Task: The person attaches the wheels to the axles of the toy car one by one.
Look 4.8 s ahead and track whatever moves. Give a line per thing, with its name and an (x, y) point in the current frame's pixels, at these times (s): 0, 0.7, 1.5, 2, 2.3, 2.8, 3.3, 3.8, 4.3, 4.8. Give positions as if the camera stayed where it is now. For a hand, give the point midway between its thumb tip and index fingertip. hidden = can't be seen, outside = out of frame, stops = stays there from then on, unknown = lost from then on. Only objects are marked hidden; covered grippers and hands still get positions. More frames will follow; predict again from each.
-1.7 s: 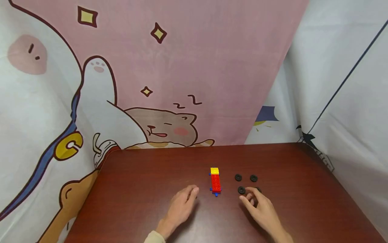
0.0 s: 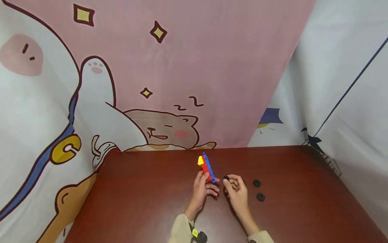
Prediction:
red, yellow and blue toy car: (207, 168) (211, 169) (214, 169) (212, 171) (212, 172) (215, 172) (215, 173) (216, 174) (218, 177) (221, 180)
black toy wheel: (226, 178) (220, 181) (221, 179) (219, 180) (218, 181) hidden hidden hidden (222, 187) (223, 190)
left hand: (216, 175) (220, 175) (222, 176) (222, 180) (221, 180) (223, 183) (223, 182) (224, 182) (226, 185) (221, 181)
right hand: (231, 180) (226, 180) (227, 179) (224, 181) (225, 180) (222, 180) (223, 180) (224, 180) (228, 180) (229, 182)

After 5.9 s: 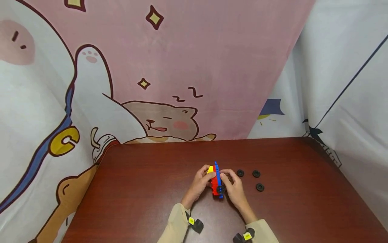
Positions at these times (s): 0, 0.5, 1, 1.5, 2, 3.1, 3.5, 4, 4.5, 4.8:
black toy wheel: (259, 187) (259, 187) (259, 187) (259, 189) (251, 187) (226, 169) (224, 168) (222, 169) stops
right hand: (225, 175) (261, 191) (270, 189) (267, 191) (254, 187) (229, 169) (229, 169) (226, 170) stops

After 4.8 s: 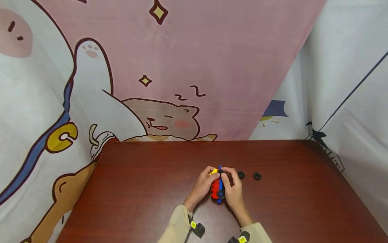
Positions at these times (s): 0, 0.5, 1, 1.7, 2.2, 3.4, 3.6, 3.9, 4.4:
red, yellow and blue toy car: (217, 184) (217, 184) (216, 184) (214, 185) (211, 179) (213, 167) (211, 164) (215, 166) (218, 166)
black toy wheel: (221, 194) (220, 194) (220, 194) (215, 195) (213, 188) (218, 175) (218, 173) hidden hidden
black toy wheel: (222, 173) (220, 173) (220, 173) (217, 171) (215, 169) (220, 158) (217, 155) (221, 159) (217, 157)
left hand: (223, 174) (222, 174) (222, 175) (222, 174) (218, 168) (215, 166) (214, 165) (217, 166) (217, 169)
right hand: (227, 172) (226, 169) (224, 171) (224, 173) (223, 173) (221, 175) (223, 176) (219, 181) (222, 180)

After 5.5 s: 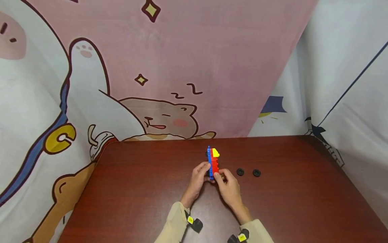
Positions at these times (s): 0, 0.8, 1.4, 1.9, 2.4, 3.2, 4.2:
black toy wheel: (256, 173) (256, 173) (256, 173) (255, 171) (227, 171) (212, 172) (212, 173)
right hand: (221, 173) (266, 172) (260, 173) (258, 170) (230, 171) (217, 172) (223, 168)

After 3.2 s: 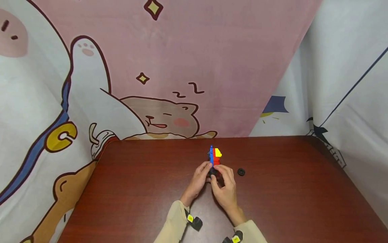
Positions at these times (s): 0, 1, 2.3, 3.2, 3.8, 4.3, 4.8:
red, yellow and blue toy car: (215, 161) (217, 162) (218, 164) (216, 173) (216, 178) stops
black toy wheel: (213, 171) (213, 173) hidden (211, 183) stops
right hand: (218, 172) (224, 168) (225, 167) (222, 171) (224, 169) (249, 169) (246, 172)

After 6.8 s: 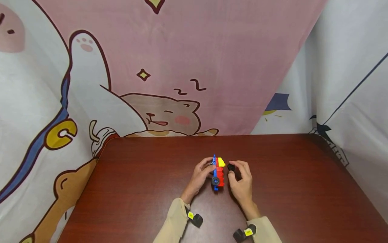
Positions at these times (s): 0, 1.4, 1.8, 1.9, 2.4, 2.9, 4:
black toy wheel: (215, 182) (218, 185) (216, 187) (216, 188) (215, 189) (217, 189) (204, 181)
black toy wheel: (231, 167) (219, 164) (217, 168) (217, 168) hidden hidden (205, 162)
left hand: (220, 163) (221, 162) (221, 165) (221, 166) (223, 166) (223, 167) (213, 158)
right hand: (236, 168) (224, 165) (220, 167) (220, 167) (223, 165) (224, 166) (220, 170)

